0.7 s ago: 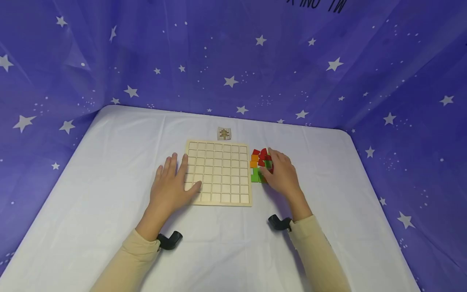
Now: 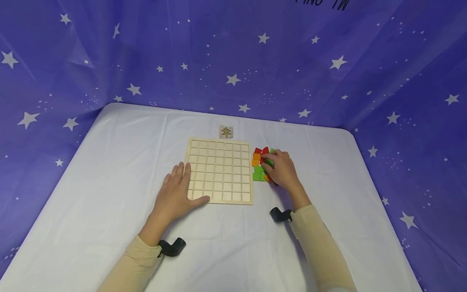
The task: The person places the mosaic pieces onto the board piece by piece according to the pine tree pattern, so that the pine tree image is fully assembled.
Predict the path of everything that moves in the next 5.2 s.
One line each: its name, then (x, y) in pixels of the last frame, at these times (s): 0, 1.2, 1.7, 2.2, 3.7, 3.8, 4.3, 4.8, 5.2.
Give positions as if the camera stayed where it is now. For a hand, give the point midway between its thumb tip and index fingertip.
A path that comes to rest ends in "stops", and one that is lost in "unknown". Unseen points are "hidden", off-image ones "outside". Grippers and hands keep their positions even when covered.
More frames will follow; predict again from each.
red triangle tile: hidden hidden (273, 169) (276, 167) (270, 167) (270, 166) (270, 166) (270, 165) (261, 153)
right hand: (260, 161) (269, 155) (274, 157) (274, 169) (268, 168) (267, 168) (266, 168) (265, 167) (257, 155)

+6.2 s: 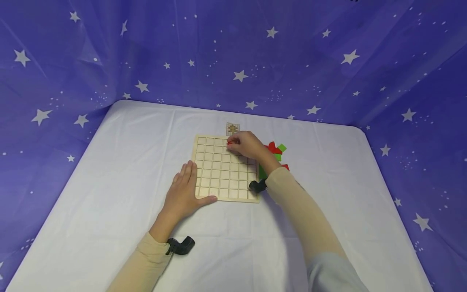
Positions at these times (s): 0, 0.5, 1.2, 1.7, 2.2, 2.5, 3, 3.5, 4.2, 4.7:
right hand: (225, 145) (223, 144) (223, 144) (223, 145) (224, 145) (225, 144) (225, 144) (231, 142) (283, 161) (289, 174)

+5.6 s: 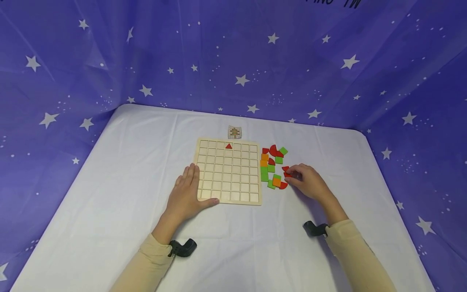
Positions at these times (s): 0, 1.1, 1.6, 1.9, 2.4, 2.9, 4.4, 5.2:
red quarter-circle tile: (288, 175) (289, 174) (289, 175) (289, 174) (289, 171) (290, 168) (292, 167) (287, 166)
right hand: (285, 178) (288, 176) (289, 176) (289, 176) (287, 173) (288, 170) (286, 169) (284, 167)

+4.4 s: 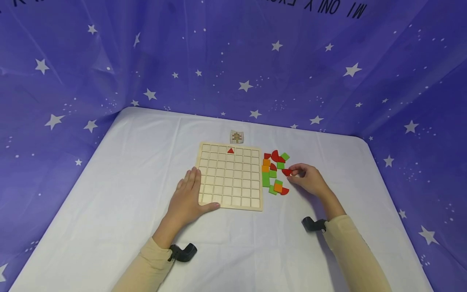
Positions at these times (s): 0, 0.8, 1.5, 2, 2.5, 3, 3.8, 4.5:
red quarter-circle tile: (294, 172) (289, 171) (285, 167) (248, 158) (223, 155) stops
right hand: (288, 174) (285, 172) (281, 170) (244, 160) (219, 159) (219, 160) (220, 160) (221, 158)

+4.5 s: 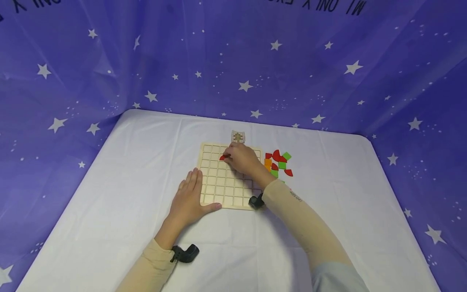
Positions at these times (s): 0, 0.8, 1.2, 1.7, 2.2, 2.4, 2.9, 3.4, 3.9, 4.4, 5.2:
green square tile: (287, 156) (287, 156) (287, 155) (286, 154) (289, 155) (289, 155) (290, 157) (279, 152) (247, 154) (234, 159) (231, 157)
right hand: (222, 158) (270, 155) (286, 157) (286, 155) (289, 155) (288, 156) (290, 159) (277, 153) (244, 156) (231, 161) (228, 162)

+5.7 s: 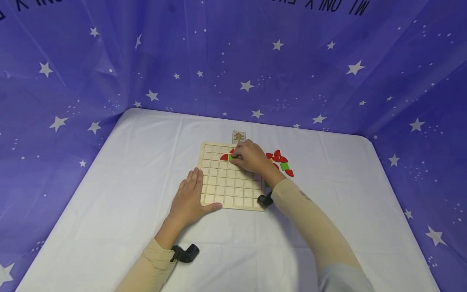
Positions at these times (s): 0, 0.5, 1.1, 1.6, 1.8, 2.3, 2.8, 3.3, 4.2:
red quarter-circle tile: (283, 160) (283, 160) (283, 160) (284, 159) (284, 159) (284, 158) (286, 159) (289, 158) (294, 157)
right hand: (230, 161) (230, 159) (235, 157) (267, 151) (276, 154) (281, 159) (284, 158) (287, 158) (292, 158)

